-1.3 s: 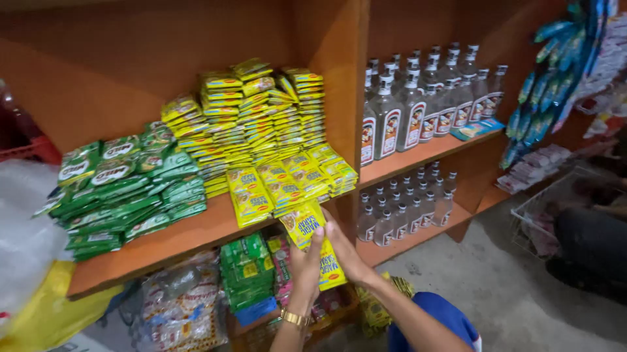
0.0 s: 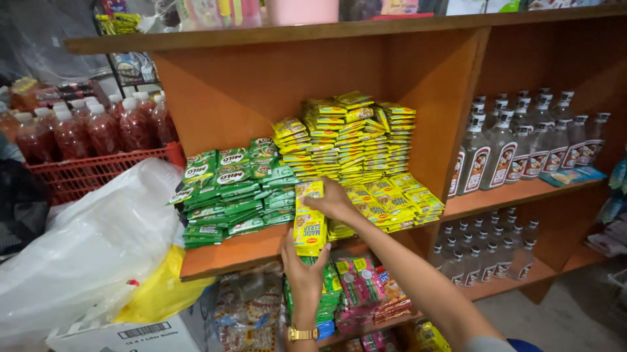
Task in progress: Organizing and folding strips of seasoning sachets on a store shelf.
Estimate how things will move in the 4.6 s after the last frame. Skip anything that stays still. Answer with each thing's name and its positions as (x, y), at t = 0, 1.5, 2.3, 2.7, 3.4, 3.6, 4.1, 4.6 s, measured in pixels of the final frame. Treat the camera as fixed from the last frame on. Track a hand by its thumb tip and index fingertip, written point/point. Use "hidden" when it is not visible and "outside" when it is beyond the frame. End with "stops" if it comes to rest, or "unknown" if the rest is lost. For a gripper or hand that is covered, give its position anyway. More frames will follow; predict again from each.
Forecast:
long yellow seasoning sachet strips: hidden hidden hidden hidden hidden hidden (436, 329) (435, 347)
left hand: (327, 246)/(292, 229) (328, 249)/(311, 228) (327, 242)/(310, 224) (328, 247)/(310, 227) (351, 259)/(356, 257) (410, 299)/(417, 288) (408, 336)/(416, 314) outside/(402, 334)
right hand: (304, 201)/(314, 186) (311, 205)/(305, 191) (308, 211)/(301, 199) (311, 218)/(306, 206) (397, 239)/(388, 236) (425, 285)/(424, 289) (426, 328)/(430, 328) (428, 346)/(435, 336)

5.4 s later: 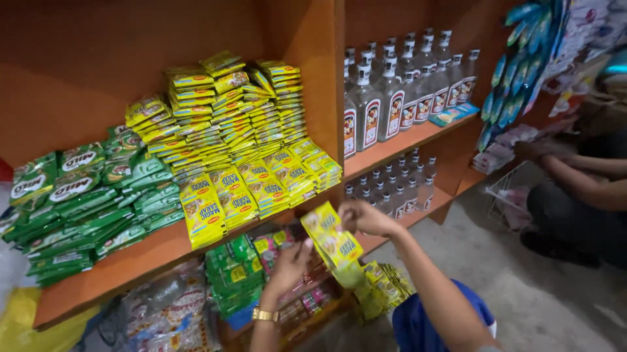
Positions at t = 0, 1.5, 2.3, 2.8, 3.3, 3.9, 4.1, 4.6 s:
long yellow seasoning sachet strips: (336, 244) (337, 251) (334, 249) (350, 237) (340, 256) (319, 262) (318, 257) (324, 245)
left hand: (311, 244)/(313, 249) (320, 235)/(321, 228) (305, 230)/(297, 222) (351, 263)/(356, 261) (331, 247)/(338, 247) (280, 234)/(301, 229) (301, 235)/(307, 228) (306, 236)/(313, 230)
right hand: (337, 229)/(341, 224) (350, 201)/(353, 212) (328, 220)/(324, 214) (347, 203)/(342, 197) (350, 203)/(344, 192) (331, 238)/(313, 227) (340, 245)/(309, 231) (333, 210)/(328, 225)

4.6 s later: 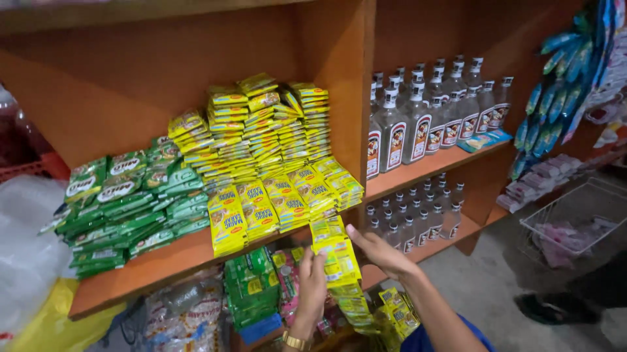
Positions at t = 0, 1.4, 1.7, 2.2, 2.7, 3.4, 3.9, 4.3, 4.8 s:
long yellow seasoning sachet strips: (339, 264) (374, 241) (364, 243) (345, 260) (331, 271) (332, 270) (326, 271) (334, 273) (359, 263)
left hand: (322, 253)/(329, 247) (362, 277)/(365, 270) (352, 267)/(351, 268) (334, 262)/(317, 238) (319, 265)/(315, 248) (325, 258)/(311, 241) (315, 253)/(314, 242) (318, 251)/(329, 245) (358, 275)/(361, 262)
right hand: (351, 229)/(345, 244) (387, 193)/(384, 190) (373, 201)/(363, 204) (341, 231)/(334, 229) (333, 239)/(324, 251) (322, 241)/(320, 231) (319, 242)/(314, 233) (320, 244)/(320, 228) (359, 217)/(358, 205)

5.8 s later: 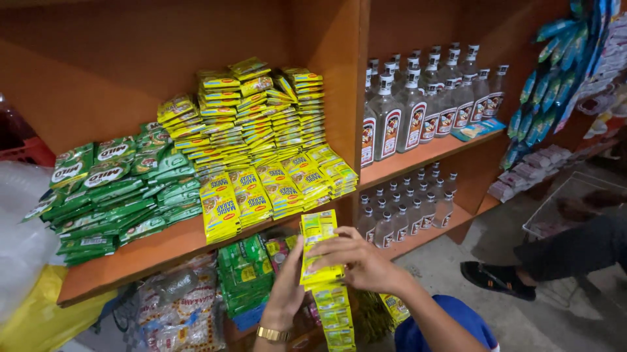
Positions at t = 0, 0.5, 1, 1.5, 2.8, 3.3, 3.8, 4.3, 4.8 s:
long yellow seasoning sachet strips: (324, 269) (322, 268) (331, 267) (342, 255) (322, 256) (321, 274) (335, 245) (331, 237) (349, 241)
left hand: (298, 241)/(321, 236) (306, 241)/(316, 236) (311, 240)/(322, 231) (343, 253)/(346, 243) (309, 238)/(316, 236) (316, 242)/(322, 237) (336, 232)/(331, 221) (313, 221)/(316, 209) (351, 239)/(351, 227)
right hand: (329, 279)/(313, 269) (343, 293)/(323, 261) (321, 236)/(317, 225) (335, 219)/(329, 206) (335, 251)/(313, 230) (342, 236)/(339, 215) (343, 220)/(337, 207) (324, 235)/(317, 213) (343, 218)/(341, 199)

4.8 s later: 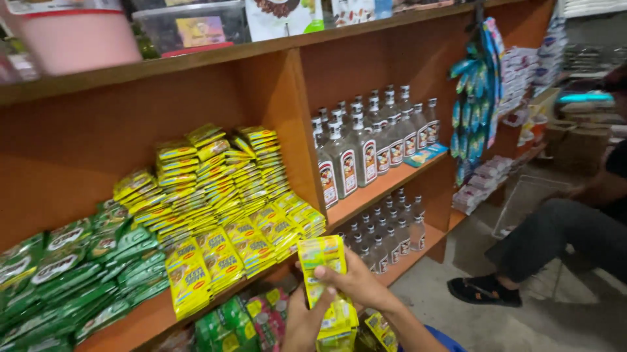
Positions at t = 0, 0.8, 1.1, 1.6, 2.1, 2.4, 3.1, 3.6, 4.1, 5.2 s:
long yellow seasoning sachet strips: (328, 291) (313, 290) (325, 316) (318, 313) (239, 316) (244, 315) (301, 297) (318, 297) (309, 295) (290, 292)
left hand: (331, 289)/(329, 275) (311, 289)/(316, 282) (322, 292)/(328, 286) (317, 300)/(310, 284) (215, 302)/(193, 297) (191, 310)/(164, 309) (291, 279)/(277, 267) (283, 278)/(294, 266) (288, 277)/(284, 260) (285, 286)/(272, 273)
right hand: (317, 270)/(313, 250) (313, 280)/(307, 251) (310, 279)/(302, 259) (308, 293)/(301, 275) outside (327, 322)/(321, 314) (334, 255)/(323, 254) (310, 260)/(313, 257) (315, 257)/(307, 249) (300, 275)/(289, 265)

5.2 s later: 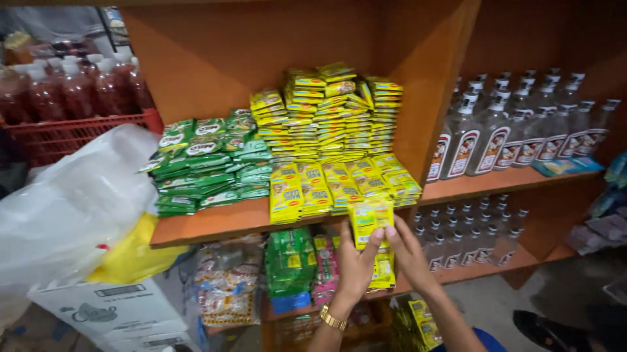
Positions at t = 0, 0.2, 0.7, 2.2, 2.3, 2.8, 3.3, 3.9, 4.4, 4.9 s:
long yellow seasoning sachet strips: (373, 240) (366, 240) (319, 179) (306, 185) (306, 185) (314, 184) stops
yellow seasoning sachet strip: hidden hidden hidden hidden hidden hidden hidden (415, 317) (411, 328) (397, 260)
left hand: (381, 230)/(368, 215) (370, 234)/(350, 209) (312, 214)/(292, 196) (311, 215)/(292, 195) (311, 217)/(292, 197) (304, 235)/(312, 234) (382, 306)/(390, 298) (386, 332)/(393, 332) (373, 321)/(376, 322) (366, 269)/(368, 267)
right hand: (390, 229)/(380, 216) (376, 227)/(367, 218) (323, 150)/(320, 150) (290, 167)/(294, 156) (292, 171)/(294, 158) (344, 191)/(341, 182) (399, 296)/(404, 302) (419, 318)/(422, 320) (410, 312)/(413, 301) (413, 279)/(407, 254)

